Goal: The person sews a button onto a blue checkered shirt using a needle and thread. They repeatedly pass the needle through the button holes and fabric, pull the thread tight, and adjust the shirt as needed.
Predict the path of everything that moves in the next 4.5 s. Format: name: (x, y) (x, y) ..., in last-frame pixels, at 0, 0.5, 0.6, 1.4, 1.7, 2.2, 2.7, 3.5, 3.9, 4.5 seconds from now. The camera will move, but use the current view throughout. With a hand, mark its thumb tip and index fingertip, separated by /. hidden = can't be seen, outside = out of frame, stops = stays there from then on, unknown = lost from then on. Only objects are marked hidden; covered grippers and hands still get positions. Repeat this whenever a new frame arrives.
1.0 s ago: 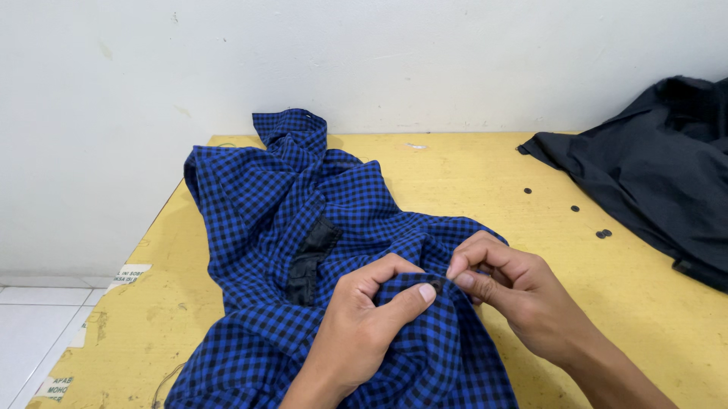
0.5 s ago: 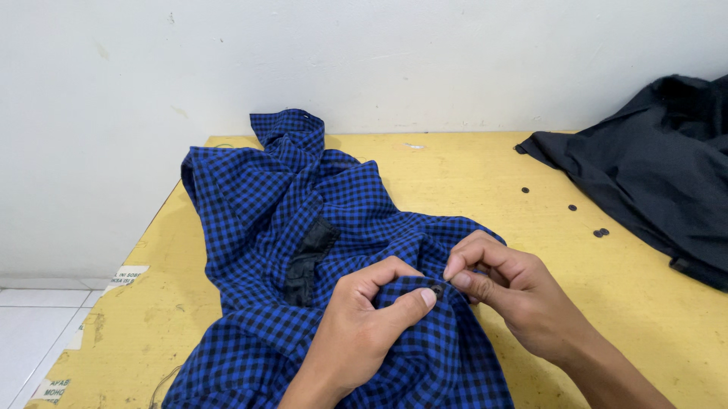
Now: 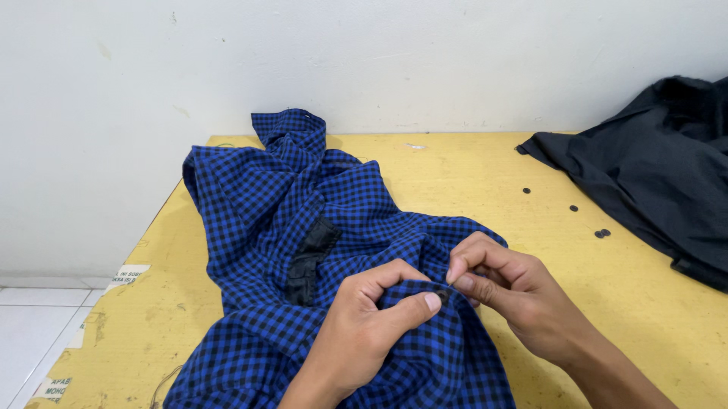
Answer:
sewing needle with dark thread: (449, 286) (447, 284) (447, 283) (446, 276) (441, 270) (441, 265) (442, 269) (439, 281) hidden hidden
small black button: (441, 298) (439, 292) (439, 291) (442, 283) (438, 276) (437, 276) (438, 275) hidden hidden hidden
left hand: (434, 302)/(432, 308) (434, 298)/(427, 306) (433, 298)/(427, 306) (438, 293)/(437, 295) (433, 282)/(428, 288) (433, 283)/(432, 275) (434, 284)/(434, 271) (432, 281)/(433, 275) (427, 278)/(428, 272) (426, 276)/(428, 271)
right hand: (459, 280)/(457, 286) (460, 279)/(456, 282) (461, 278)/(456, 281) (460, 274)/(449, 249) (464, 275)/(457, 249) (450, 293)/(440, 274) (446, 290)/(448, 276) (439, 303)/(441, 294) (440, 296)/(435, 287) (439, 291)/(435, 281)

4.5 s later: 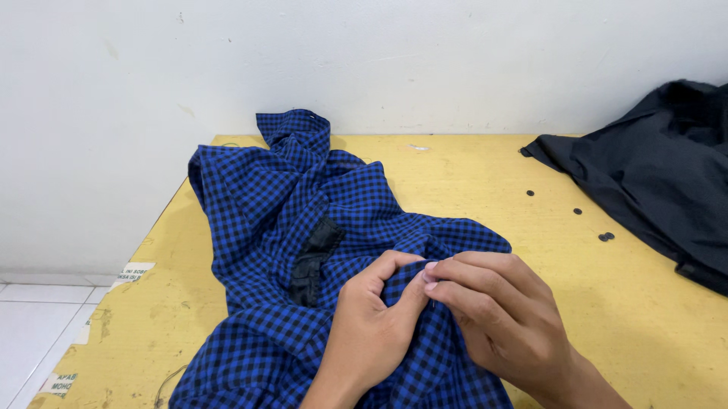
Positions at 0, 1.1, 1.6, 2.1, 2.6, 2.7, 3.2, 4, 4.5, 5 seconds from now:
sewing needle with dark thread: hidden (510, 253) hidden hidden hidden hidden hidden (480, 283) (469, 276) (460, 270)
left hand: (429, 277)/(431, 271) (421, 271)/(415, 269) (414, 267)/(405, 267) (423, 276)/(413, 276) (413, 271)/(401, 269) (414, 266)/(402, 263) (420, 273)/(410, 272) (417, 271)/(405, 271) (420, 273)/(412, 287) (423, 274)/(415, 280)
right hand: (442, 292)/(438, 281) (500, 268)/(503, 243) (551, 215)/(564, 201) (441, 291)/(445, 272) (573, 218)/(569, 219) (600, 199)/(594, 207) (441, 289)/(448, 262) (487, 287)/(490, 289) (527, 239)/(489, 224) (485, 270)/(475, 265)

